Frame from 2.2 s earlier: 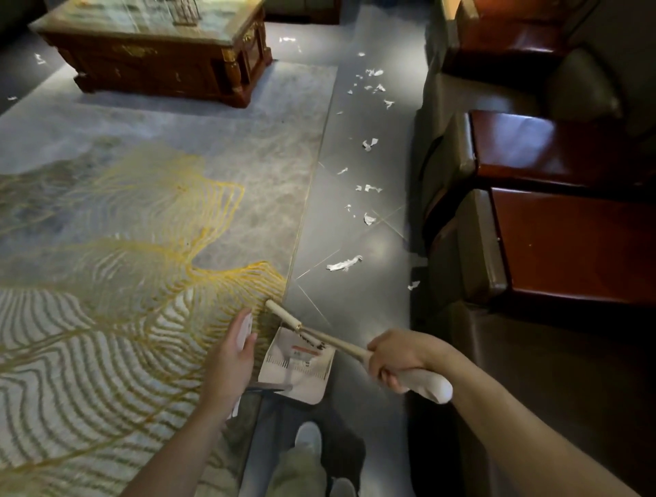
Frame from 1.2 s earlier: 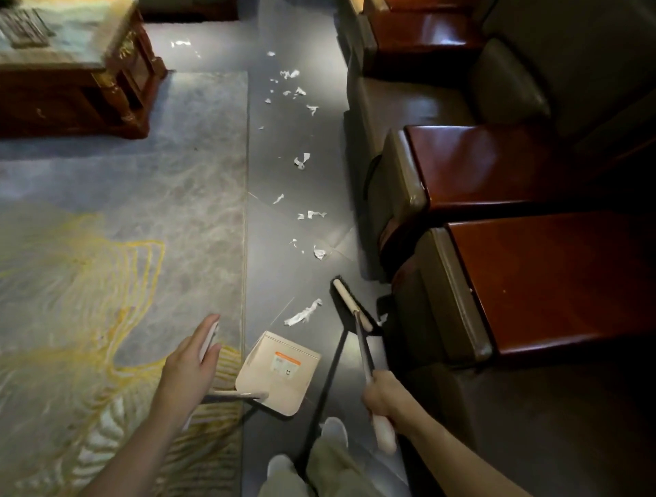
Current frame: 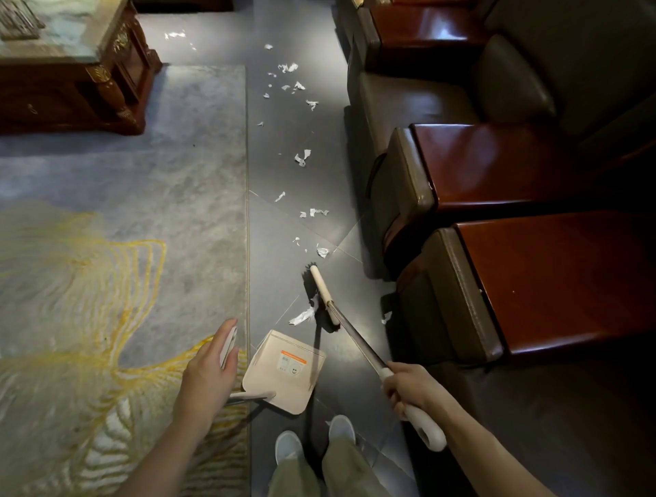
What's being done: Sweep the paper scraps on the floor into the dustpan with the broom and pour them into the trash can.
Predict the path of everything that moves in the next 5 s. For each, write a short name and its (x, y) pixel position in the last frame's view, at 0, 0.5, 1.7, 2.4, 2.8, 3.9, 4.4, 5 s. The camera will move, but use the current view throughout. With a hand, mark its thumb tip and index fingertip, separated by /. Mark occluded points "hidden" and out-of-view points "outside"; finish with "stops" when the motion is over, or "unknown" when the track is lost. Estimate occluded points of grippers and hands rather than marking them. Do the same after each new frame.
long-handled broom: (348, 328) (389, 357) (389, 354) (388, 340) (356, 330) (338, 215) (322, 206) (340, 131)
beige long-handled dustpan: (284, 373) (294, 378) (317, 429) (303, 425) (304, 392) (300, 269) (300, 233) (308, 168)
left hand: (234, 352)/(234, 321) (241, 345)/(242, 317) (274, 392)/(276, 360) (254, 392)/(254, 360) (266, 346)/(262, 318) (271, 224)/(263, 204) (276, 199)/(270, 183) (276, 145)/(268, 131)
right hand: (387, 390)/(383, 363) (418, 434)/(410, 411) (421, 435)/(417, 402) (416, 420)/(422, 385) (378, 380)/(373, 365) (362, 239)/(359, 242) (350, 212)/(347, 209) (364, 146)/(362, 154)

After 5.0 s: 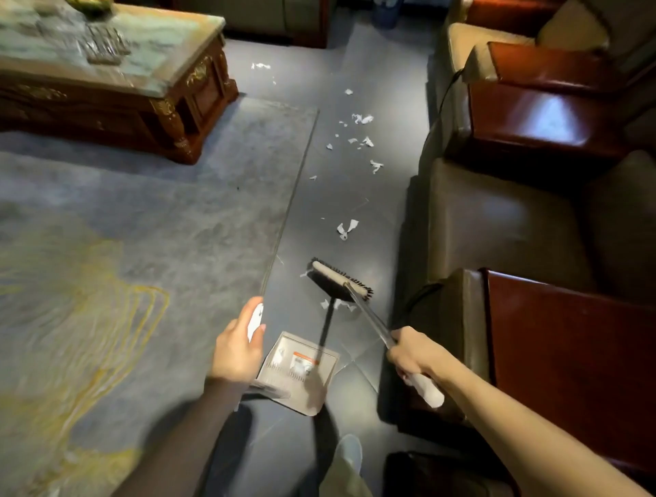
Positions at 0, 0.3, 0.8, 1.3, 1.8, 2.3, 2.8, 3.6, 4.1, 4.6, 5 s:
long-handled broom: (367, 310) (353, 307) (335, 266) (283, 278) (281, 241) (291, 291) (278, 414) (244, 474) outside outside (330, 294)
beige long-handled dustpan: (297, 373) (310, 335) (296, 306) (256, 297) (256, 300) (249, 361) (229, 429) outside outside outside (254, 345)
left hand: (260, 326)/(258, 297) (275, 295)/(270, 274) (254, 278)/(249, 256) (224, 277)/(212, 257) (221, 282)/(211, 262) (191, 375)/(178, 354) (180, 398)/(169, 368) outside outside outside (202, 336)/(199, 308)
right hand: (395, 355)/(390, 358) (378, 349)/(375, 355) (365, 292)/(357, 299) (320, 304)/(316, 313) (327, 248)/(322, 249) (334, 311)/(329, 319) (321, 442)/(316, 446) outside outside outside (362, 348)/(352, 347)

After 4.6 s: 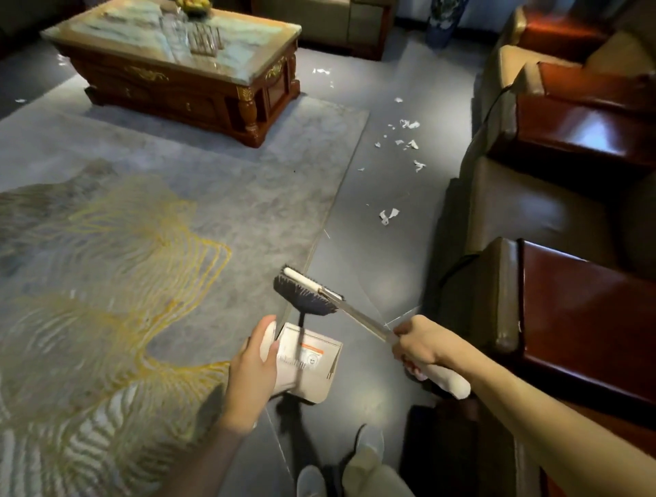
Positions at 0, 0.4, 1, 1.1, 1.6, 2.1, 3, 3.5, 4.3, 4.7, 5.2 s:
long-handled broom: (354, 313) (406, 216) (434, 145) (431, 144) (421, 129) (419, 106) (425, 86) (428, 77) (431, 63) (465, 54) (459, 61)
beige long-handled dustpan: (305, 364) (353, 238) (385, 147) (388, 141) (391, 132) (387, 125) (390, 115) (401, 81) (402, 77) (430, 65) (439, 67)
left hand: (276, 344)/(271, 318) (319, 225)/(319, 207) (367, 133)/(370, 123) (375, 127)/(376, 117) (381, 108)/(382, 99) (371, 109)/(368, 100) (370, 101)/(366, 93) (383, 67)/(380, 59) (389, 61)/(389, 55) (415, 53)/(417, 46) (423, 50)/(422, 45)
right hand: (397, 352)/(390, 351) (429, 253)/(420, 254) (450, 166)/(445, 171) (444, 164)/(439, 167) (443, 138)/(438, 141) (435, 116)/(430, 122) (452, 92)/(444, 99) (437, 87)/(433, 93) (454, 59)/(450, 69) (476, 61)/(474, 67) (471, 66)/(468, 71)

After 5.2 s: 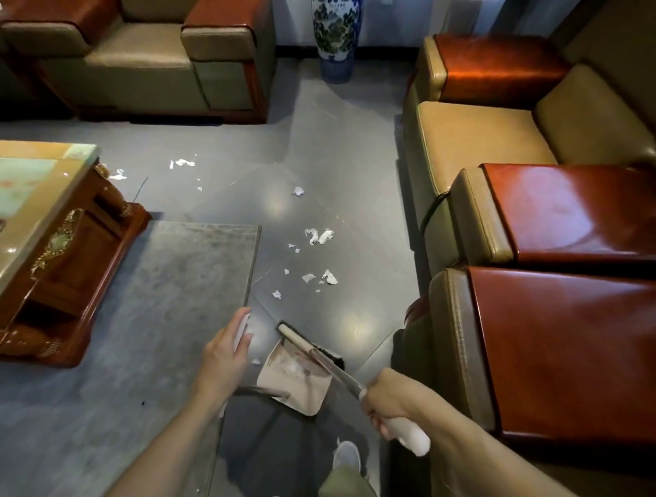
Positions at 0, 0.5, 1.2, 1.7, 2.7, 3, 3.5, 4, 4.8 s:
long-handled broom: (338, 374) (285, 364) outside (260, 303) (267, 255) (253, 244) (275, 190) (229, 224) (190, 277)
beige long-handled dustpan: (295, 377) (237, 434) outside (179, 435) (239, 267) (228, 271) (227, 239) (210, 276) (177, 320)
left hand: (247, 336)/(247, 311) (169, 425)/(172, 392) (106, 485)/(107, 445) (139, 411)/(140, 378) (198, 245)/(200, 224) (194, 245)/(197, 225) (188, 230)/(190, 214) (151, 291)/(138, 277) (115, 308)/(100, 293)
right hand: (366, 412)/(363, 412) (325, 392)/(328, 393) outside (293, 330)/(294, 330) (284, 272)/(278, 278) (286, 254)/(283, 259) (301, 206)/(300, 211) (261, 228)/(262, 236) (234, 268)/(240, 278)

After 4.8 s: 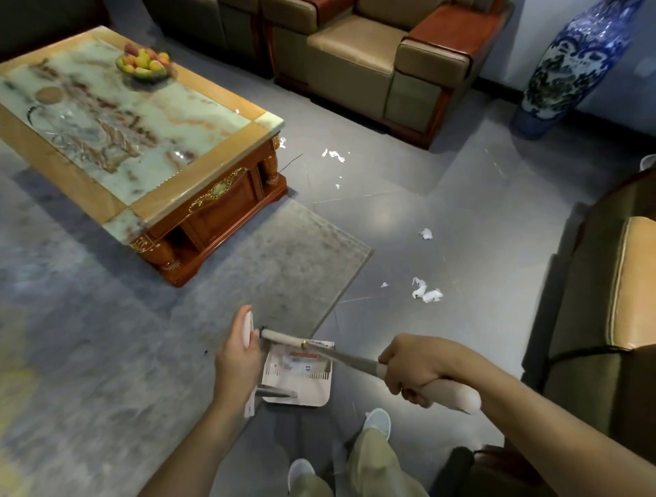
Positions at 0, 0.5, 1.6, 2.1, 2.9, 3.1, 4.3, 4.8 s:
long-handled broom: (340, 357) (377, 312) (342, 290) (333, 348) (321, 365) (325, 350) (370, 331) (498, 281)
beige long-handled dustpan: (298, 374) (311, 359) (295, 339) (283, 362) (279, 381) (278, 383) (293, 361) (393, 294)
left hand: (255, 330)/(250, 305) (277, 324)/(277, 299) (249, 321)/(240, 298) (248, 318)/(240, 294) (242, 332)/(235, 307) (240, 336)/(233, 311) (241, 374)/(236, 348) (345, 293)/(345, 271)
right hand: (395, 386)/(388, 389) (447, 342)/(434, 342) (369, 324)/(369, 326) (386, 356)/(383, 360) (368, 375)/(363, 375) (382, 366)/(372, 364) (451, 344)/(427, 329) (538, 314)/(532, 318)

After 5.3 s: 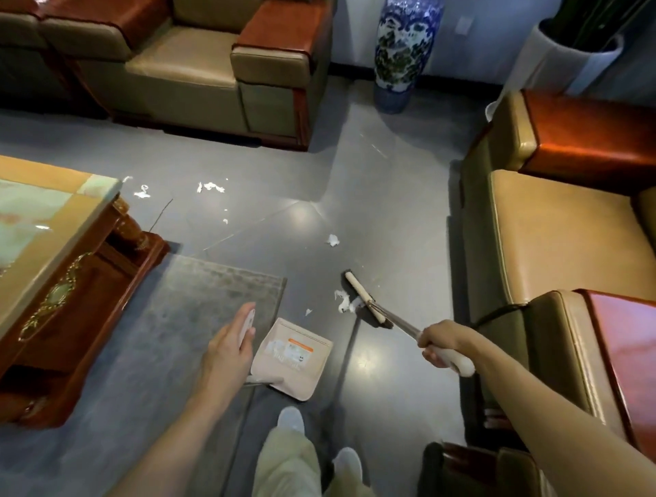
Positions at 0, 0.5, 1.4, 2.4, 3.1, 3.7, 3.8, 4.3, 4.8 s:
long-handled broom: (393, 318) (373, 303) (345, 310) (365, 185) (339, 115) (269, 83) (255, 79) (215, 79) (227, 88)
beige long-handled dustpan: (292, 359) (275, 315) (278, 305) (344, 189) (312, 140) (244, 106) (235, 101) (214, 96) (213, 97)
left hand: (249, 332)/(251, 303) (245, 282)/(252, 260) (251, 270)/(255, 251) (299, 166)/(297, 154) (276, 127)/(265, 116) (212, 96)/(197, 91) (204, 94)/(190, 89) (183, 99)/(170, 98) (179, 91)/(165, 89)
right hand: (424, 345)/(425, 349) (399, 343)/(396, 336) (407, 367)/(391, 334) (395, 206)/(388, 210) (374, 133)/(359, 135) (294, 91)/(289, 101) (280, 85)/(277, 95) (241, 75)/(241, 85) (251, 67)/(246, 85)

